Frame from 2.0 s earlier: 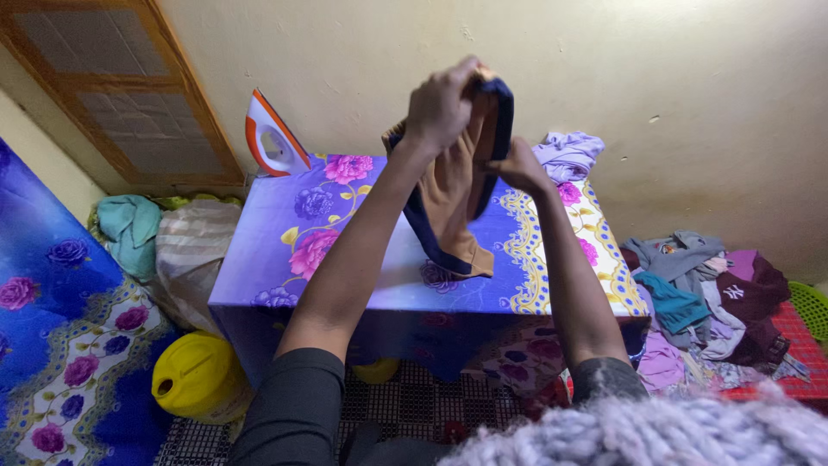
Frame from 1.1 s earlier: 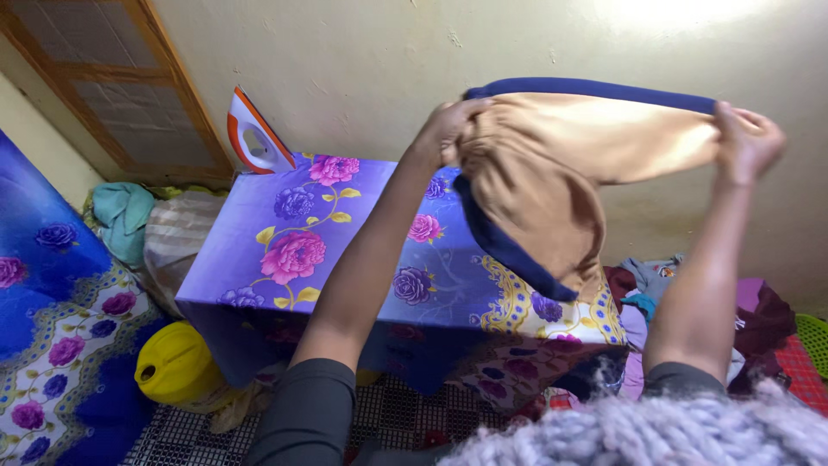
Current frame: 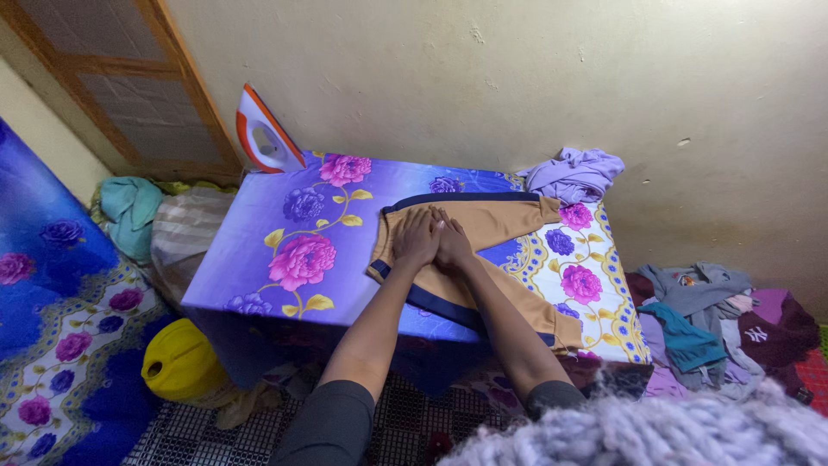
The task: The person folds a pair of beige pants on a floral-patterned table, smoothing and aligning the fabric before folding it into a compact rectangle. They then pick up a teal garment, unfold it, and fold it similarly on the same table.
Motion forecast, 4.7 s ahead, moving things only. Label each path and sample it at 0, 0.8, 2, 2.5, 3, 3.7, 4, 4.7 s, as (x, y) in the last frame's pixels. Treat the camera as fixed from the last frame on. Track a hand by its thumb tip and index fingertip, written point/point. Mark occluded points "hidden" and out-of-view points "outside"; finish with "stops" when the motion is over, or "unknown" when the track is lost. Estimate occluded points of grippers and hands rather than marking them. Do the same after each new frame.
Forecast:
beige pants with navy stripes: (468, 242) (464, 241) (445, 233) (439, 201) (437, 203) (422, 212) (426, 220) (427, 228)
left hand: (437, 225)/(425, 209) (433, 237)/(419, 207) (413, 219)/(399, 192) (408, 193)/(393, 167) (407, 197)/(392, 169) (404, 240)/(389, 211) (402, 254)/(383, 226) (403, 269)/(380, 237)
right hand: (428, 238)/(429, 212) (504, 223)/(503, 217) (487, 216)/(505, 205) (409, 211)/(428, 189) (460, 208)/(492, 191) (460, 248)/(490, 230) (506, 263)/(539, 250) (544, 260)/(553, 264)

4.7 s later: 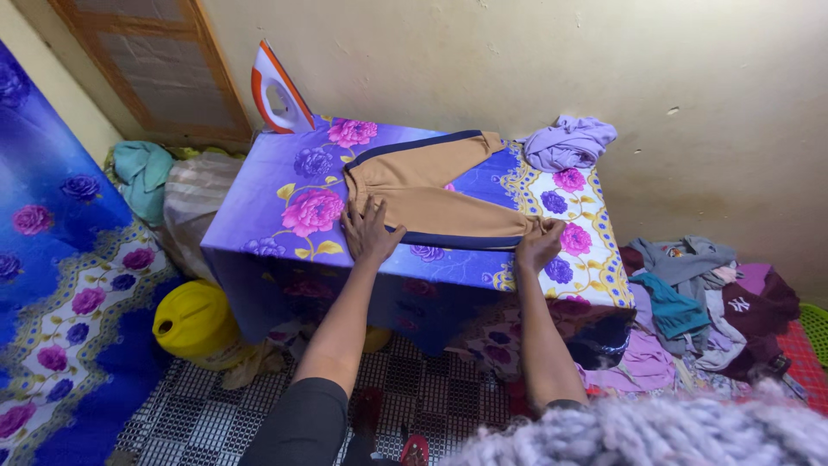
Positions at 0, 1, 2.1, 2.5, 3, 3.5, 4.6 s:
beige pants with navy stripes: (427, 189) (431, 191) (426, 194) (428, 196) (431, 197) (430, 198) (484, 200)
left hand: (404, 228)/(382, 198) (392, 225)/(384, 203) (385, 225)/(378, 204) (377, 227)/(336, 215) (374, 226)/(349, 222) (385, 212)/(370, 206) (448, 162)/(443, 155)
right hand: (537, 222)/(545, 225) (438, 229)/(461, 208) (541, 248)/(543, 249) (560, 244)/(559, 247) (564, 243)/(570, 239) (508, 230)/(524, 208) (532, 173)/(524, 175)

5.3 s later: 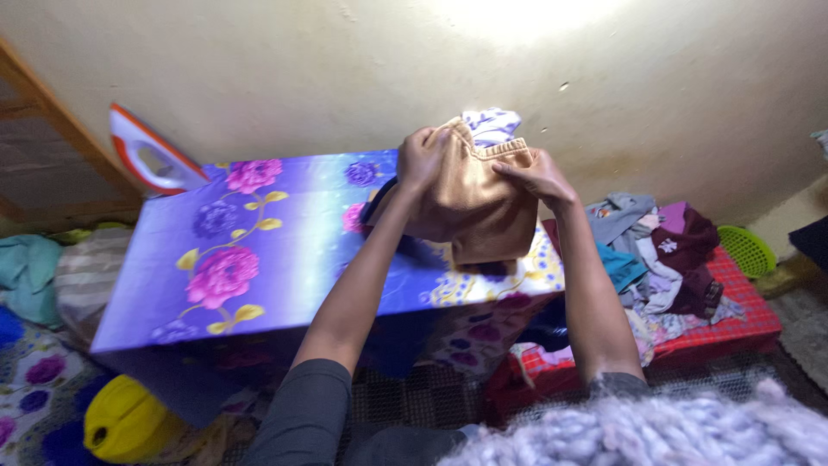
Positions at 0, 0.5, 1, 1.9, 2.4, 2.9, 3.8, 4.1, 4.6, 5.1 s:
beige pants with navy stripes: (472, 197) (597, 109) (607, 107) (597, 155) (580, 138) (581, 120) (443, 225) (388, 233) (382, 239) (349, 210)
left hand: (447, 131)/(444, 144) (496, 84)/(479, 77) (512, 86)/(497, 83) (586, 116)/(574, 115) (578, 96)/(579, 101) (586, 75)/(577, 74) (367, 224)/(360, 232) (297, 236)/(293, 234) (314, 240)/(294, 241) (271, 157)/(272, 155)
right hand: (500, 163)/(501, 158) (661, 35)/(655, 36) (660, 41)/(647, 39) (650, 77)/(653, 56) (689, 64)/(683, 62) (668, 73)/(663, 71) (514, 126)/(510, 125) (438, 177)/(436, 177) (426, 242)/(430, 245) (444, 191)/(449, 195)

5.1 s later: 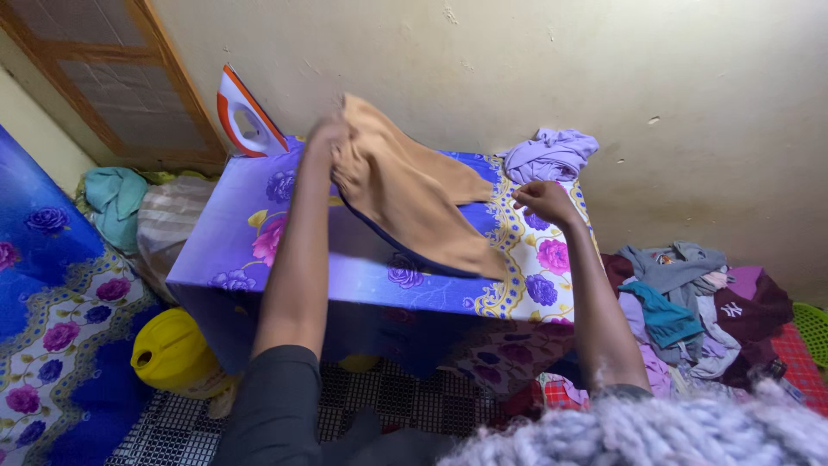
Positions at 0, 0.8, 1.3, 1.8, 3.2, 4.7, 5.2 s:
beige pants with navy stripes: (414, 194) (484, 227) (469, 227) (467, 227) (466, 217) (471, 220) (474, 224)
left hand: (354, 129)/(355, 127) (546, 187)/(541, 184) (409, 244)/(389, 231) (385, 222)/(362, 230) (409, 165)/(391, 163) (452, 225)/(427, 194) (438, 233)/(414, 202)
right hand: (514, 194)/(516, 200) (572, 206)/(569, 210) (523, 210)/(531, 207) (494, 212)/(506, 208) (490, 208)/(511, 191) (457, 214)/(478, 195) (492, 213)/(525, 199)

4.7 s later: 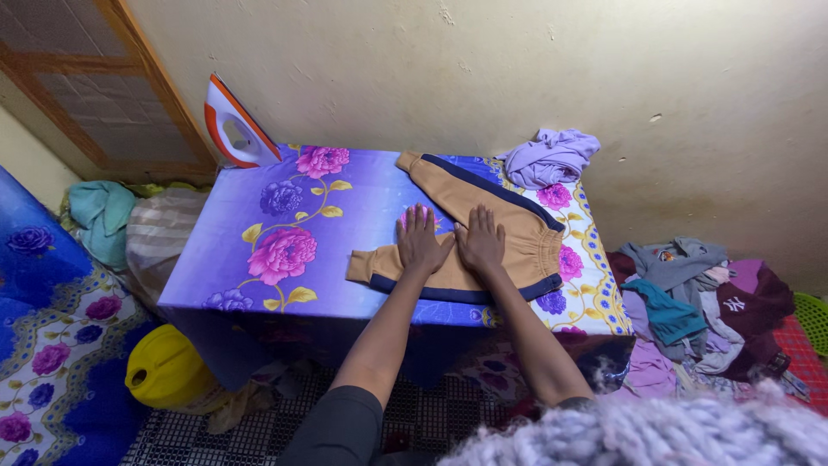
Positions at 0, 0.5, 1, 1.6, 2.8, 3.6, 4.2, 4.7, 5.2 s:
beige pants with navy stripes: (472, 230) (475, 235) (475, 234) (473, 236) (470, 232) (468, 228) (465, 230) (462, 228) (466, 198)
left hand: (454, 237)/(427, 205) (440, 245)/(414, 214) (454, 237)/(439, 230) (466, 221)/(444, 223) (429, 190)/(415, 180) (417, 169)/(408, 167) (411, 170)/(404, 166) (407, 168)/(400, 167) (394, 162)/(390, 161)
right hand: (459, 226)/(479, 205) (493, 222)/(526, 207) (494, 221)/(525, 207) (494, 224)/(523, 208) (452, 210)/(457, 187) (445, 207)/(457, 183) (456, 200)/(474, 178) (512, 207)/(536, 200) (457, 205)/(475, 185)

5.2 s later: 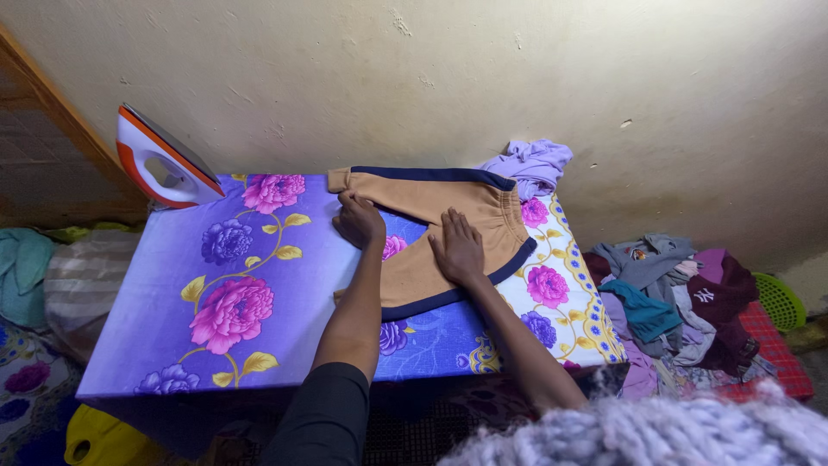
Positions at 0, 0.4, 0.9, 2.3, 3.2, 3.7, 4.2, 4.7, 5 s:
beige pants with navy stripes: (441, 228) (446, 230) (444, 234) (445, 240) (456, 247) (447, 238) (444, 245) (439, 246) (433, 248)
left hand: (358, 195)/(353, 194) (369, 195)/(358, 193) (486, 260)/(481, 239) (353, 300)/(340, 302) (400, 308)/(390, 295) (389, 297)/(386, 291) (385, 285)/(380, 283) (369, 280)/(370, 281) (378, 285)/(384, 290)
right hand: (432, 237)/(450, 212) (483, 240)/(511, 219) (483, 242)/(509, 218) (446, 274)/(460, 257) (407, 304)/(408, 278) (416, 281)/(416, 275) (415, 284)/(421, 280) (403, 287)/(410, 287) (390, 296)/(393, 293)

